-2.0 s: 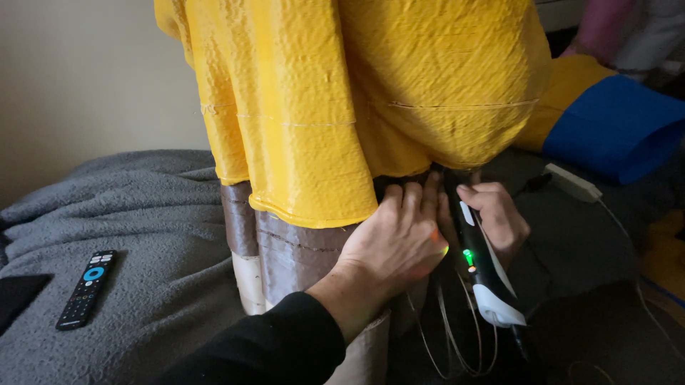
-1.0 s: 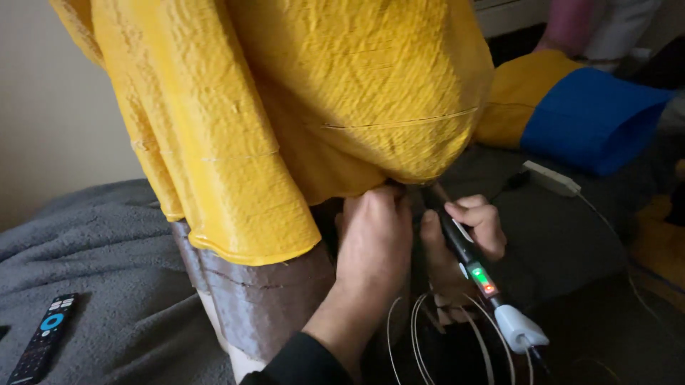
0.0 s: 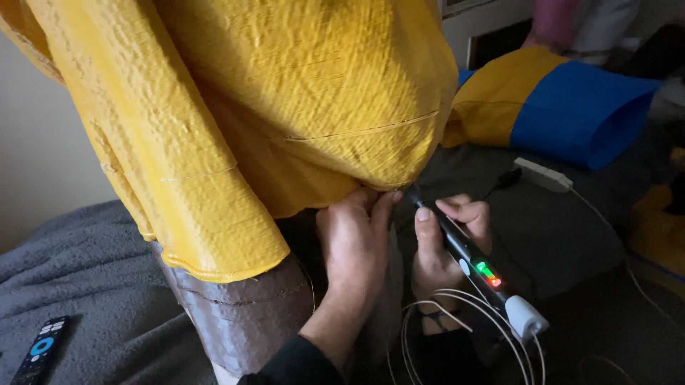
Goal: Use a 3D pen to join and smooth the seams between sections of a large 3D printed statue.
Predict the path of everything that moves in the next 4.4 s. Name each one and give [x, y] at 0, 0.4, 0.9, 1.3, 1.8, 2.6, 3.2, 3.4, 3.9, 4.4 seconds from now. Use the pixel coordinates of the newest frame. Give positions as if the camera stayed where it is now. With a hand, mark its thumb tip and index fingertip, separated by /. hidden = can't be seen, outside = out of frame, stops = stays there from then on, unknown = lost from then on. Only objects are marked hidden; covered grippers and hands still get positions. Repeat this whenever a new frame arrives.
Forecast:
black and white 3D pen: [479, 269] [482, 269] [492, 252] [497, 253] [492, 260] [498, 249] [488, 261] [486, 263] [463, 274] [433, 280]
left hand: [394, 192]/[385, 197] [393, 192]/[385, 196] [397, 193]/[382, 202] [394, 196]/[382, 199] [389, 194]/[380, 207] [390, 193]/[380, 210] [387, 192]/[379, 210] [387, 191]/[380, 208] [382, 192]/[382, 203] [376, 196]/[379, 212]
right hand: [420, 210]/[442, 212] [422, 210]/[444, 213] [434, 195]/[454, 199] [432, 198]/[452, 200] [426, 203]/[449, 205] [437, 193]/[458, 194] [423, 203]/[445, 204] [419, 205]/[443, 205] [405, 208]/[429, 209] [384, 216]/[408, 210]

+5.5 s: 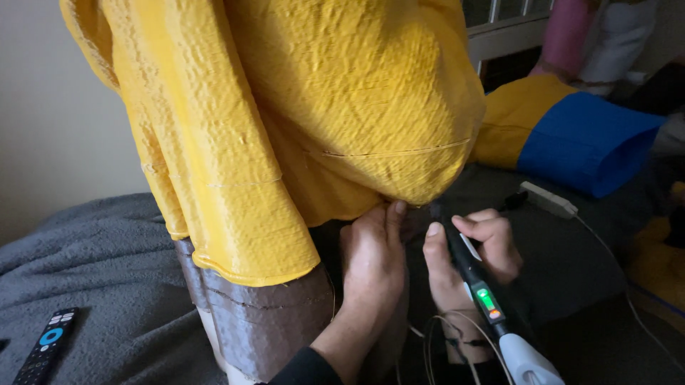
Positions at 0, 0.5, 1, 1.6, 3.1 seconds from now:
black and white 3D pen: [484, 299] [460, 298] [475, 296] [513, 290] [475, 298]
right hand: [437, 223]/[462, 226] [414, 228]/[440, 226] [419, 229]/[444, 227] [449, 218]/[472, 225] [422, 229]/[448, 230]

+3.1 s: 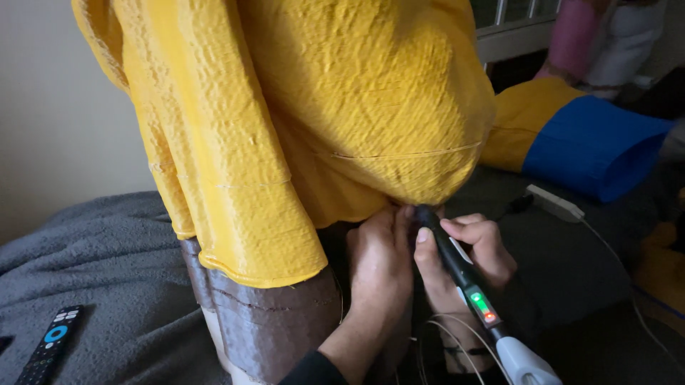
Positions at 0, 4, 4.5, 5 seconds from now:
large yellow, grey and brown 3D printed statue: [298, 189] [298, 189] [298, 189] [303, 150]
black and white 3D pen: [477, 299] [461, 281] [538, 287] [570, 261]
right hand: [425, 230]/[451, 231] [390, 230]/[410, 227] [475, 249]/[488, 247] [517, 277]/[507, 283]

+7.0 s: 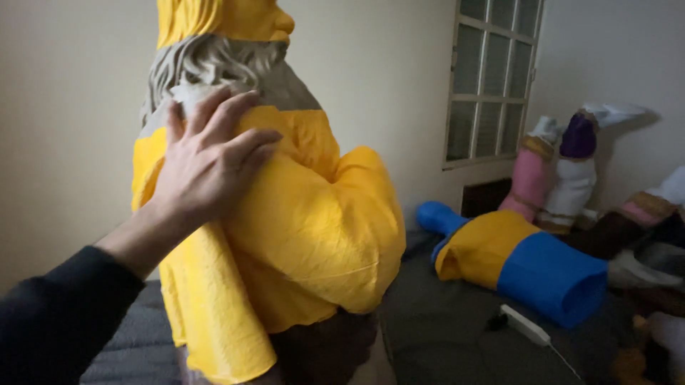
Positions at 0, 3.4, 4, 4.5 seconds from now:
large yellow, grey and brown 3D printed statue: [273, 251] hidden hidden [256, 231]

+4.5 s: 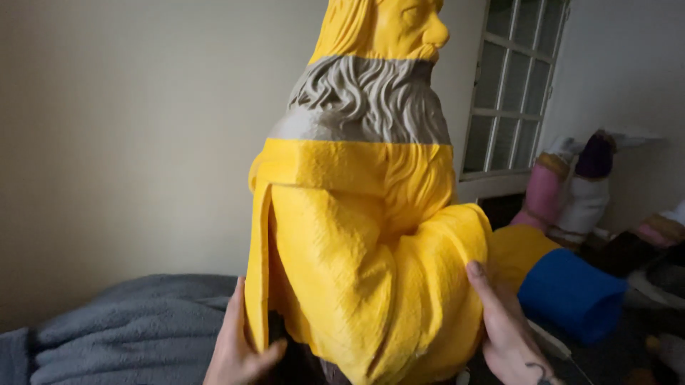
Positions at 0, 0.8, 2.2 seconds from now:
large yellow, grey and brown 3D printed statue: [364, 273] [377, 258] [433, 284]
left hand: [277, 341]/[237, 279] [263, 323]/[253, 261] [418, 270]/[387, 191]
right hand: [467, 328]/[452, 312] [434, 250]/[425, 246] [437, 238]/[421, 243]

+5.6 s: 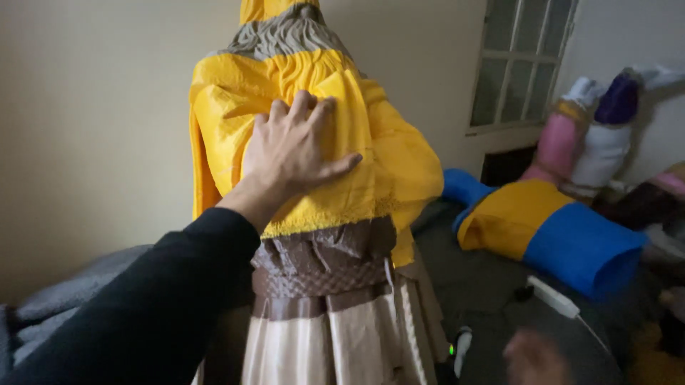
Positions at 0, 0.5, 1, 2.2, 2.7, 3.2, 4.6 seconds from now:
black and white 3D pen: [458, 351] [458, 351] hidden [467, 316] [464, 317] [460, 327] [447, 317]
left hand: [354, 164]/[326, 103] [357, 169]/[327, 108] [362, 165]/[330, 103] [367, 162]/[333, 107] stops

